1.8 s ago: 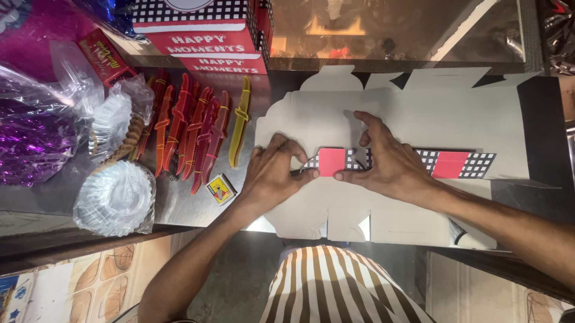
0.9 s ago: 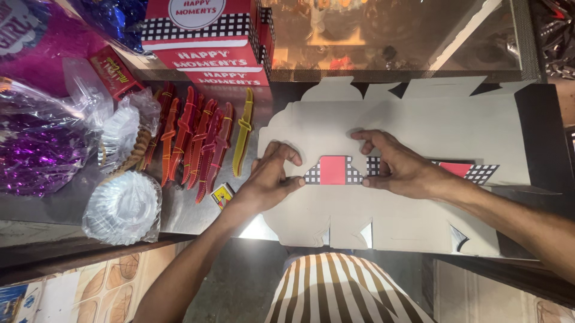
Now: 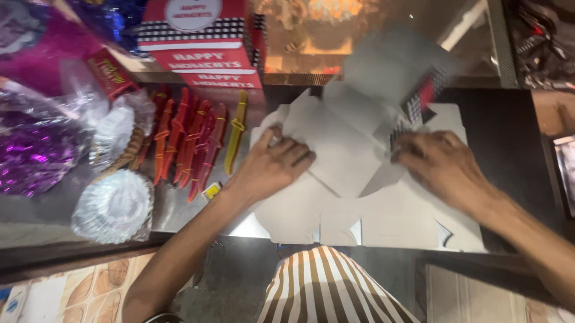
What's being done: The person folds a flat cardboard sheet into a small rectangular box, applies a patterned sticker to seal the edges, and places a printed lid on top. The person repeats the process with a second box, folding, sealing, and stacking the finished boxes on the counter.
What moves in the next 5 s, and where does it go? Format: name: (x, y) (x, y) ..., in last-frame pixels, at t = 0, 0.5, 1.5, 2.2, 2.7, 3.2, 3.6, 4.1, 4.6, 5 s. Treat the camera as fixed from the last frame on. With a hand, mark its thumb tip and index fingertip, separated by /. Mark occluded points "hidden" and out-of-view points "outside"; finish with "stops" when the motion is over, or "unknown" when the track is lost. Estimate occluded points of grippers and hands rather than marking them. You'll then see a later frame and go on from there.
foldable cardboard box with red checkered print: (368, 118) (358, 127) (360, 126) (360, 125) (359, 126) (361, 123) (366, 120) (370, 145) (387, 138) (383, 150)
left hand: (297, 162)/(312, 151) (350, 221)/(346, 208) (347, 212)/(342, 199) (342, 212)/(336, 201) (334, 212)/(331, 203) (321, 206)/(323, 201) (328, 204)/(333, 195) (313, 117)/(336, 101) (357, 167)/(353, 167) (378, 193)/(375, 191)
right hand: (412, 167)/(395, 160) (374, 227)/(378, 208) (356, 217)/(373, 181) (370, 217)/(374, 179) (400, 215)/(406, 185) (409, 214)/(415, 208) (410, 225)/(401, 197) (469, 217)/(460, 203) (422, 234)/(430, 173) (430, 199)/(432, 190)

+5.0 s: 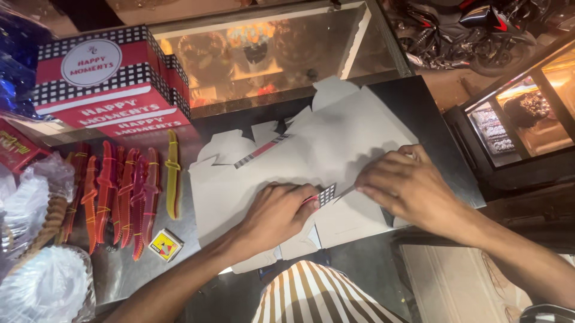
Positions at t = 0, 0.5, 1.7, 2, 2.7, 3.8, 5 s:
foldable cardboard box with red checkered print: (310, 160) (308, 159) (297, 165) (297, 170) (309, 169) (310, 170) (286, 165)
left hand: (316, 202)/(315, 199) (311, 209)/(315, 203) (311, 216)/(308, 216) (307, 228)/(308, 221) (320, 224)/(302, 209) (265, 161)/(255, 154) (245, 188)/(238, 155)
right hand: (363, 193)/(364, 184) (348, 208)/(331, 197) (339, 205)/(348, 176) (345, 190)/(350, 171) (289, 129)/(279, 123) (276, 139)/(270, 139) (384, 228)/(389, 228)

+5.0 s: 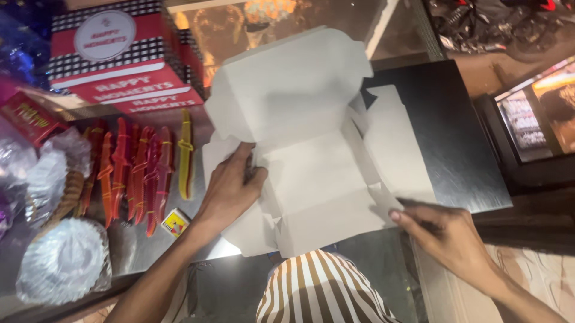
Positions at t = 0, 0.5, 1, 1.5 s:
foldable cardboard box with red checkered print: (304, 148) (306, 140) (306, 134) (311, 136)
left hand: (262, 168)/(257, 134) (269, 168)/(261, 141) (277, 171)/(267, 147) (286, 171)/(271, 147)
right hand: (398, 220)/(402, 221) (417, 178)/(413, 169) (394, 135)/(385, 135) (406, 147)/(393, 142)

